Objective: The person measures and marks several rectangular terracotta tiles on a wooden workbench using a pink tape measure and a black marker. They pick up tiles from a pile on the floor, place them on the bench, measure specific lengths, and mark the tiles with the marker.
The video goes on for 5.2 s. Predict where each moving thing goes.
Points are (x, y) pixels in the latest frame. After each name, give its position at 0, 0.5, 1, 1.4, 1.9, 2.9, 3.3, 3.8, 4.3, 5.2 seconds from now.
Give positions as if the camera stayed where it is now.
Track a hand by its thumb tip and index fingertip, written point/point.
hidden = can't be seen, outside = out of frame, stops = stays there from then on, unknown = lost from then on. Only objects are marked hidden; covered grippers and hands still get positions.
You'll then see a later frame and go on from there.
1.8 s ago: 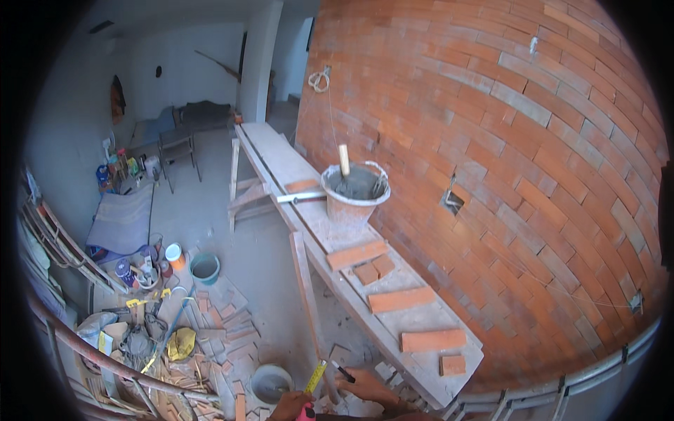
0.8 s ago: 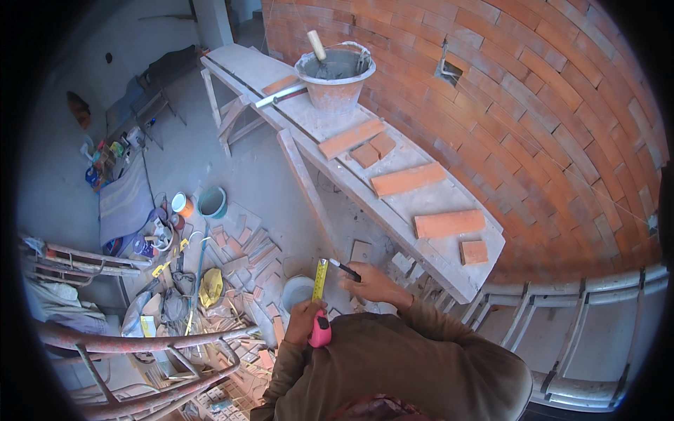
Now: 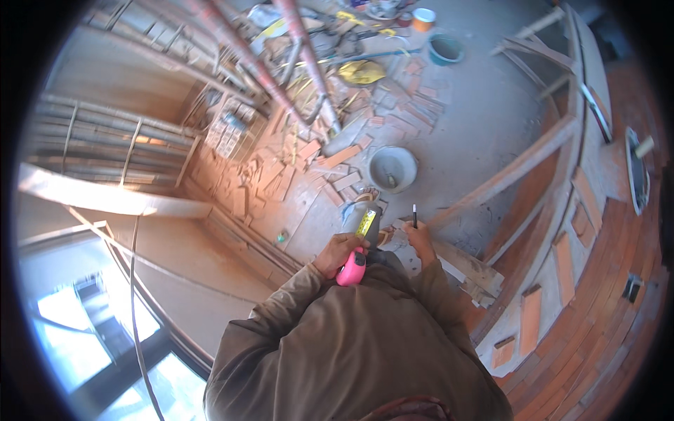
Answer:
pink tape measure: (352, 269) (326, 277) (261, 255) (269, 262) (259, 254) (288, 235) (303, 216) (313, 203) stops
black marker with white end: (415, 217) (389, 211) (354, 217) (338, 202) (316, 175) (338, 160) (335, 170) (333, 175) (350, 158) (347, 155)
rectangular terracotta tile: (309, 151) (309, 151) (309, 151) (309, 151) (309, 151) (323, 167) (326, 170) stops
left hand: (362, 239)/(368, 247) (331, 246)/(339, 254) (260, 228)/(270, 233) (264, 241)/(273, 246) (260, 239)/(267, 244) (290, 223)/(296, 228) (306, 201)/(311, 207) (318, 188)/(319, 194) stops
right hand: (404, 223)/(404, 226) (381, 220)/(383, 223) (352, 224)/(359, 224) (337, 208)/(345, 208) (313, 179)/(321, 181) (330, 163)/(336, 163) (330, 175)/(334, 176) (327, 175)/(327, 178) (340, 163)/(344, 160) (338, 160)/(341, 159)

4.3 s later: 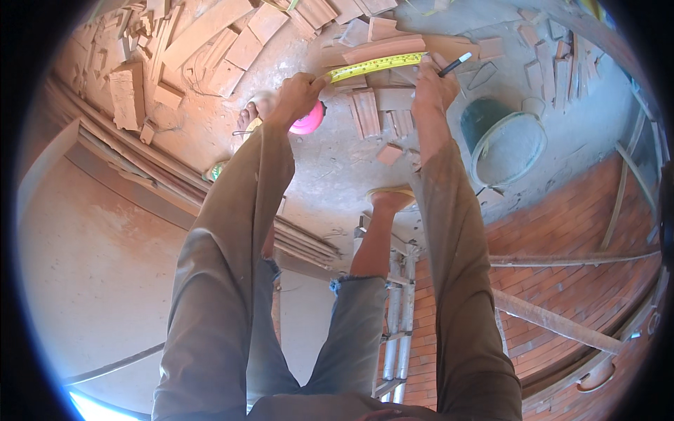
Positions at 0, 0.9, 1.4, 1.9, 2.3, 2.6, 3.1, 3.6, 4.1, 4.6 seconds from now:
pink tape measure: (307, 118) (318, 112) (318, 112) (321, 123) (312, 150) (296, 194) (254, 316) (276, 357) outside outside
black marker with white end: (454, 65) (454, 56) (450, 52) (441, 59) (428, 55) (437, 86) (510, 300) outside outside (462, 417)
rectangular terracotta tile: (383, 51) (383, 51) (383, 51) (382, 58) (382, 59) (388, 80) (461, 283) (549, 415) (485, 418) (475, 406)
left hand: (326, 77)/(314, 93) (328, 70)/(317, 86) (326, 71)/(313, 88) (327, 82)/(321, 95) (324, 107)/(318, 120) (288, 142)/(297, 159) (254, 290)/(264, 278) (350, 355)/(323, 338) (442, 414)/(412, 402) outside
right hand: (423, 58)/(430, 53) (423, 51)/(428, 48) (420, 48)/(424, 45) (418, 54)/(420, 49) (413, 61)/(419, 56) (413, 92)/(417, 91) (494, 301)/(486, 303) outside/(535, 420) outside (466, 415)/(463, 414)

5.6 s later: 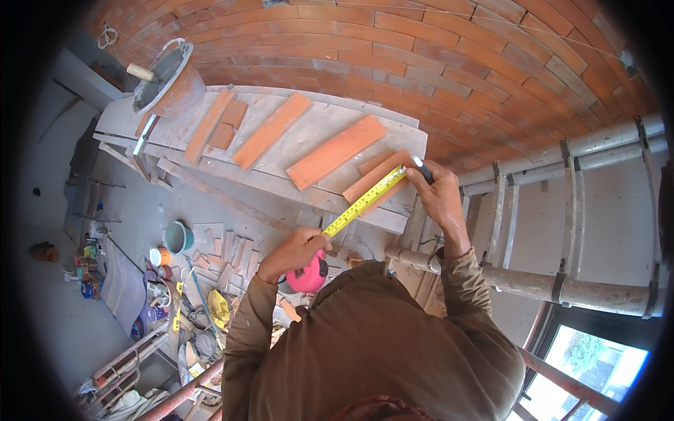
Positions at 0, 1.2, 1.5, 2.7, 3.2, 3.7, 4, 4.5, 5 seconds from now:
pink tape measure: (307, 274) (324, 253) (323, 253) (330, 256) (346, 258) (339, 260) (322, 258) (318, 259) (315, 263)
black marker with white end: (422, 169) (427, 162) (425, 164) (441, 161) (386, 177) (379, 173) (368, 179) (322, 190) (325, 164)
left hand: (324, 241)/(325, 253) (344, 210)/(338, 225) (343, 213)/(339, 225) (339, 211)/(344, 226) (348, 208)/(362, 211) (345, 210)/(355, 216) (319, 209)/(334, 211) (307, 214)/(320, 205) (299, 223)/(311, 216)
right hand: (409, 171)/(413, 168) (414, 164)/(417, 165) (416, 163)/(418, 165) (429, 165)/(429, 158) (374, 185)/(374, 181) (368, 180)/(361, 178) (369, 187)/(357, 189) (337, 198)/(326, 202) (325, 182)/(319, 189)

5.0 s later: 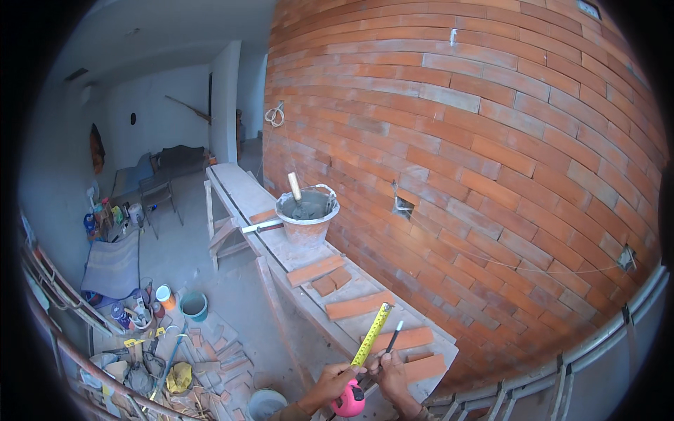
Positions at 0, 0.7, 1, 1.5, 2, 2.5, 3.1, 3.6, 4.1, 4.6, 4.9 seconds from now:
pink tape measure: (349, 399) (342, 409) (320, 408) (291, 402) (301, 403) (326, 407) (351, 403) (353, 401) stops
black marker with white end: (391, 343) (380, 340) (375, 339) (336, 364) (344, 373) (483, 349) (475, 366) stops
left hand: (357, 369)/(364, 370) (351, 381)/(358, 384) (330, 379)/(336, 384) (302, 369)/(314, 381) (315, 370)/(322, 382) (352, 384)/(352, 392) (380, 384)/(375, 392) stops
right hand: (384, 354)/(378, 356) (370, 361)/(362, 357) (371, 355)/(365, 355) (370, 364)/(356, 352) (371, 378)/(358, 366) (460, 354)/(463, 350) (456, 361)/(458, 359) stops

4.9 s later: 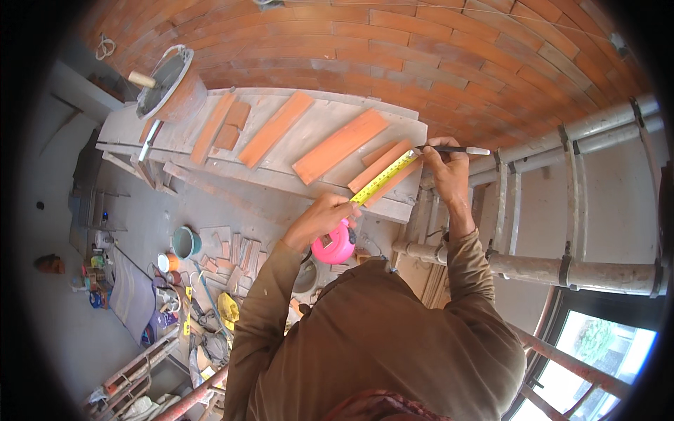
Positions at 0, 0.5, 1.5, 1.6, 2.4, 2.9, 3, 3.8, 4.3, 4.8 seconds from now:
pink tape measure: (333, 243) (333, 243) (332, 243) (332, 243) (329, 243) (329, 244) (329, 245) (324, 257) (317, 276) (301, 283)
black marker with white end: (454, 149) (453, 150) (451, 150) (451, 150) (444, 153) (442, 155) (442, 156) (452, 162) (445, 151) (403, 174)
left hand: (354, 206)/(355, 216) (354, 204)/(355, 215) (352, 206)/(356, 212) (352, 206)/(356, 212) (351, 205)/(354, 214) (351, 205)/(353, 214) (352, 205)/(353, 215) (325, 215)/(337, 221) (298, 232)/(323, 235) (264, 248)/(293, 247)
right hand: (427, 149)/(429, 145) (426, 149)/(428, 146) (424, 151)/(426, 147) (424, 151)/(426, 147) (419, 154)/(421, 152) (420, 155)/(421, 153) (421, 157)/(422, 155) (433, 144)/(431, 137) (427, 135)/(424, 129) (405, 178)/(395, 161)

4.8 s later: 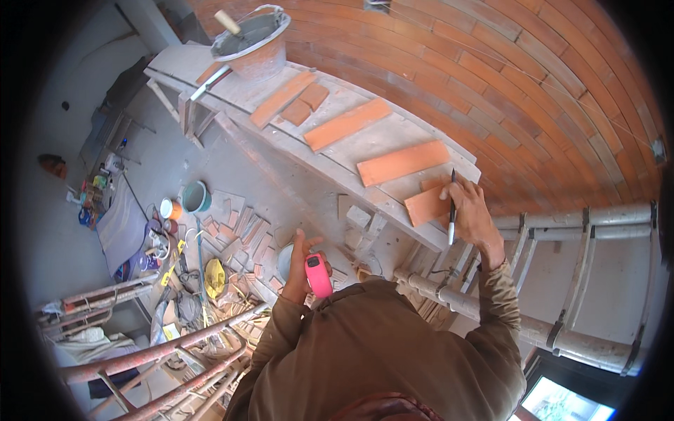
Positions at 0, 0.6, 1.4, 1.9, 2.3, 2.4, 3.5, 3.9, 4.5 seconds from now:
pink tape measure: (318, 276) (325, 290) (335, 291) (345, 291) (378, 280) (380, 282) (344, 297) stops
black marker with white end: (452, 207) (429, 218) (424, 230) (433, 236) (419, 258) (422, 256) (441, 205) (453, 201) (443, 204)
rectangular terracotta tile: (432, 204) (413, 202) (408, 213) (416, 211) stops
left hand: (296, 231)/(321, 240) (315, 255)/(329, 265) (340, 266)/(350, 276) (355, 264)/(359, 268) (397, 254)/(394, 231) (401, 256)/(399, 234) (355, 267)/(359, 276) stops
right hand: (452, 211)/(451, 194) (420, 225)/(431, 207) (416, 233)/(427, 219) (419, 237)/(430, 226) (399, 255)/(411, 250) (401, 254)/(413, 249) (427, 189)/(431, 183) (430, 192)/(427, 187) (421, 198)/(420, 194)

